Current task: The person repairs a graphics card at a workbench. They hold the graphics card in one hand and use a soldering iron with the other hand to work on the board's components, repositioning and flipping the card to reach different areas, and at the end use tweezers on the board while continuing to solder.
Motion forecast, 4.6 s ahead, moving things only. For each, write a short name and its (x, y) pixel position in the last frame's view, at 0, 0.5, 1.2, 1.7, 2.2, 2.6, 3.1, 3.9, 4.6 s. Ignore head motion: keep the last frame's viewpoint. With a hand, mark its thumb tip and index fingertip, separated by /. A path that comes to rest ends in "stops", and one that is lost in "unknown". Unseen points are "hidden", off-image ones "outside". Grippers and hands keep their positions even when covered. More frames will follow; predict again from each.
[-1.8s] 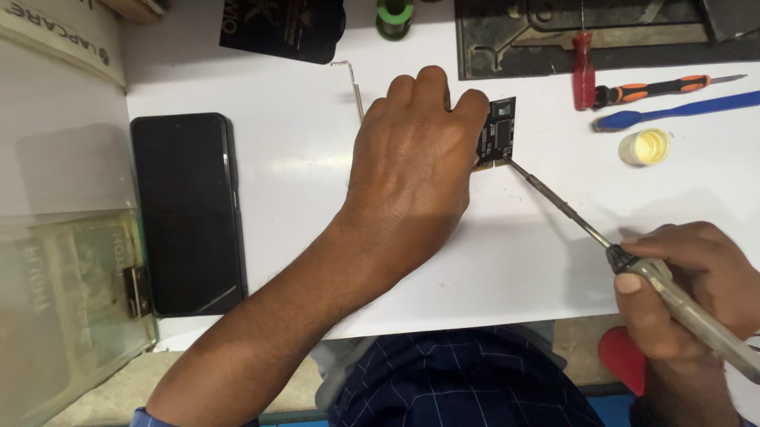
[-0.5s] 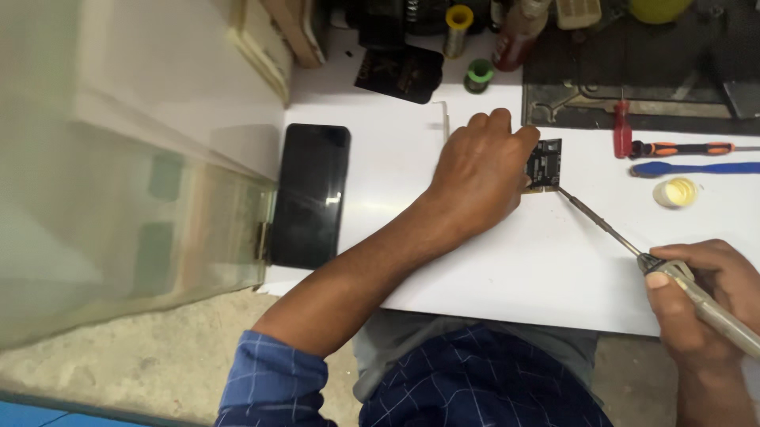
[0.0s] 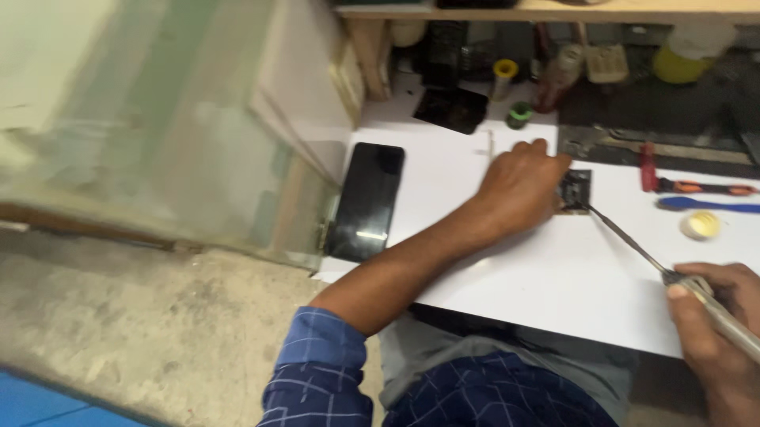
black graphics card: (571, 192) (565, 192) (574, 184) (580, 175) stops
left hand: (551, 198)/(556, 169) (545, 193)/(547, 179) (553, 198)/(562, 167) (566, 186)/(572, 157) (558, 179)/(566, 160) (556, 177)/(565, 160) (560, 179)/(565, 158) (562, 183)/(566, 159) (564, 184)/(568, 158)

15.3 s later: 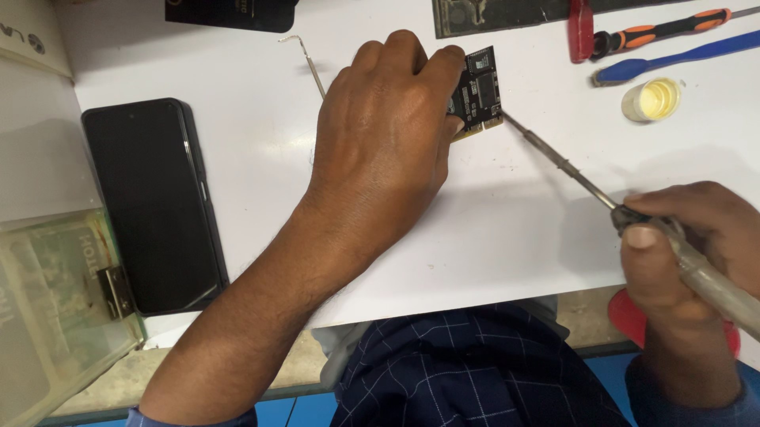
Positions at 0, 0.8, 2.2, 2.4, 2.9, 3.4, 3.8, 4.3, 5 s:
black graphics card: (471, 94) (471, 95) (469, 107) (471, 108) (429, 120) (423, 146) stops
soldering iron with grey handle: (625, 218) (623, 220) (664, 210) (664, 208) (662, 216) (640, 241) (610, 270) stops
left hand: (453, 121)/(452, 67) (451, 123)/(452, 67) (451, 131)/(449, 77) (456, 128)/(459, 40) (389, 43)/(321, 41) (371, 67)/(340, 65) (431, 164)/(370, 23) (427, 165)/(365, 25) (427, 163)/(366, 33)
right hand: (631, 221)/(643, 213) (628, 224)/(645, 218) (695, 219)/(699, 201) (693, 220)/(700, 200) (681, 228)/(686, 211) (676, 242)/(665, 234) (632, 268)/(631, 258) (631, 270)/(624, 256) (632, 269)/(622, 250)

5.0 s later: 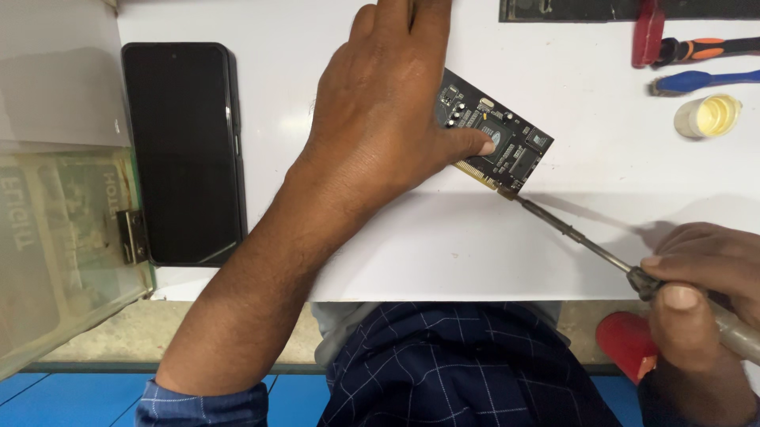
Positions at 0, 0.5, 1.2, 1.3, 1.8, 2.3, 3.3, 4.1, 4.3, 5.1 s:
right hand: (671, 282)/(661, 262) (674, 284)/(662, 265) (672, 286)/(664, 268) (672, 290)/(668, 275) (676, 286)/(666, 268) (674, 286)/(666, 279) (670, 287)/(665, 279) (677, 289)/(673, 279) (676, 287)/(668, 281) (674, 291)/(667, 275)

